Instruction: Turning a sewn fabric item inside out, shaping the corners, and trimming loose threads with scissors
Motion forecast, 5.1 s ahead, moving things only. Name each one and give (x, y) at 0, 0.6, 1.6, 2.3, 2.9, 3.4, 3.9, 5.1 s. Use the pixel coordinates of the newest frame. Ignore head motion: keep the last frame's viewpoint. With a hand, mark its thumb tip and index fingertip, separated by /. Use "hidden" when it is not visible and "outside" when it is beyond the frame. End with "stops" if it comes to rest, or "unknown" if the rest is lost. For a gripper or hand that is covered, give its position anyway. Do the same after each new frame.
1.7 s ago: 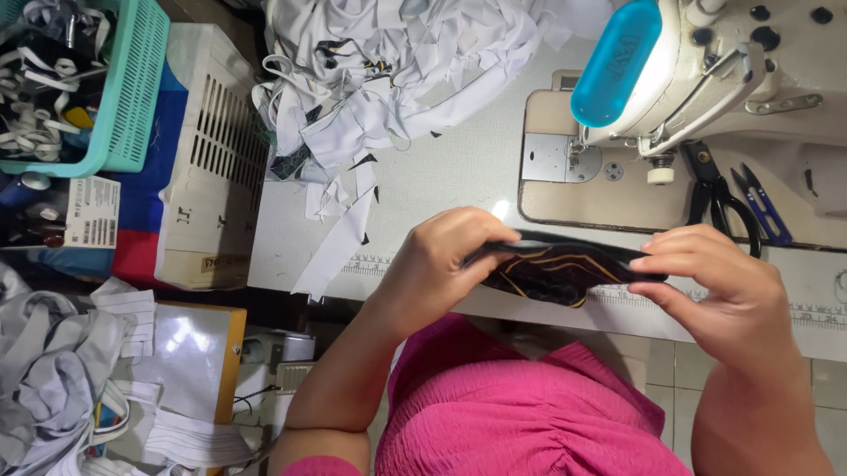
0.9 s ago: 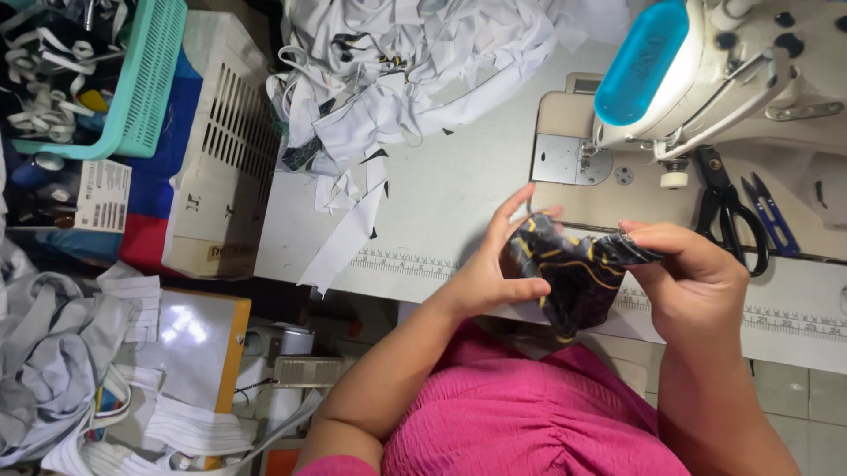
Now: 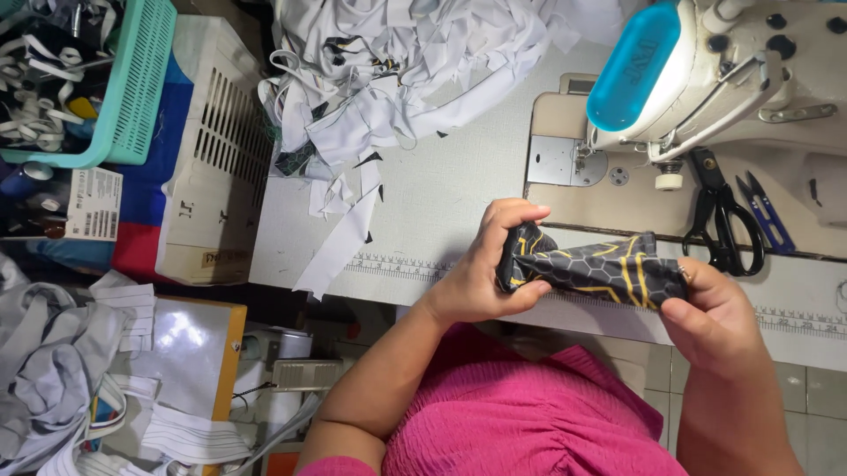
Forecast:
black fabric pouch with yellow and hexagon pattern: (593, 266) (582, 300) (591, 311) (588, 304) (631, 281) (640, 274) (618, 287) (598, 264)
left hand: (547, 284)/(540, 213) (561, 298)/(569, 215) (569, 320)/(592, 222) (545, 293)/(564, 202) (585, 300)/(557, 196) (579, 316)/(594, 232) (564, 291)/(558, 203) (542, 259)/(544, 219)
right hand: (673, 302)/(657, 288) (584, 325)/(567, 284) (589, 307)/(590, 270) (627, 315)/(617, 286) (643, 315)/(623, 285) (645, 299)/(617, 274) (640, 245)/(590, 222) (652, 284)/(626, 230)

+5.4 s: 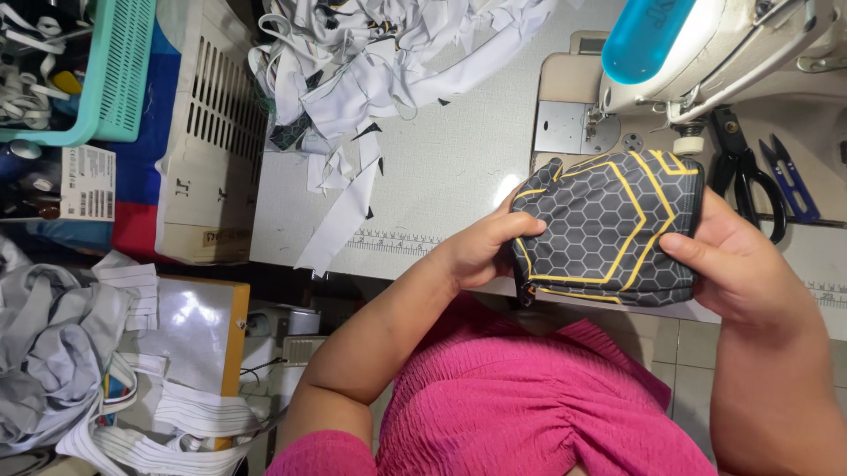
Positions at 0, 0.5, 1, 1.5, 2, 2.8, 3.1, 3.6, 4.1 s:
black fabric pouch with yellow and hexagon pattern: (607, 227) (600, 232) (576, 251) (576, 279) (577, 294) (537, 244) (537, 249) (559, 269) (547, 260)
blue thread snips: (790, 178) (790, 178) (790, 178) (790, 178) (790, 178) (790, 178) (793, 163) (665, 283) (594, 269)
left hand: (543, 227)/(548, 188) (533, 238)/(521, 145) (529, 276)/(544, 168) (577, 307)/(597, 203) (554, 272)/(604, 200) (519, 207)/(509, 202) (531, 213)/(516, 200) (551, 223)/(553, 211) (555, 233)/(551, 218)
right hand: (667, 241)/(647, 183) (656, 278)/(641, 235) (671, 300)/(648, 284) (580, 266)/(582, 268) (595, 266)/(585, 268) (752, 203)/(774, 182) (778, 180)/(794, 159) (660, 303)/(620, 272) (586, 271)/(549, 282)

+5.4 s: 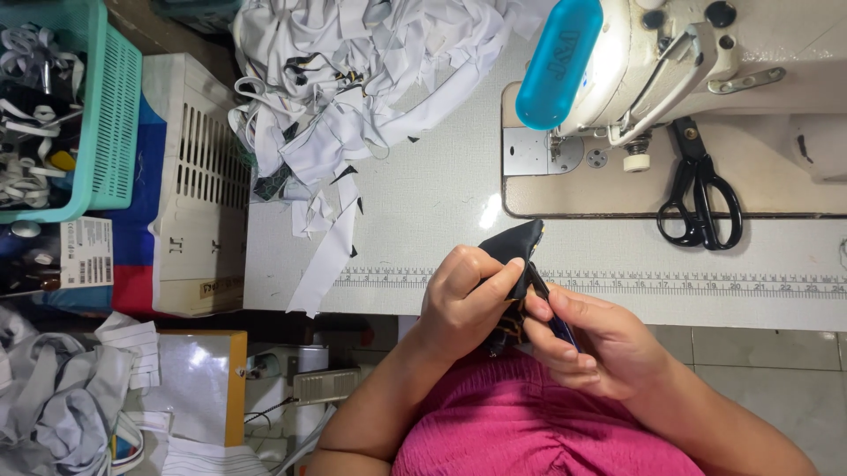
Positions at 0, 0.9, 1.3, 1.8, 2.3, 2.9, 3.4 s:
black fabric pouch with yellow and hexagon pattern: (513, 280) (520, 283) (518, 285) (521, 288) (539, 307) (557, 336) (536, 332)
blue thread snips: (551, 307) (555, 310) (556, 311) (561, 308) (651, 271) (634, 295) (614, 303)
left hand: (516, 275)/(519, 262) (530, 285)/(529, 267) (528, 284)/(530, 270) (541, 292)/(541, 285) (539, 287)/(535, 269) (533, 299)/(544, 293) (537, 301)/(529, 263)
right hand: (553, 293)/(547, 318) (558, 299)/(545, 317) (558, 296)/(549, 314) (573, 284)/(560, 309) (643, 285)/(603, 256) (578, 293)/(569, 290) (564, 283)/(565, 282)

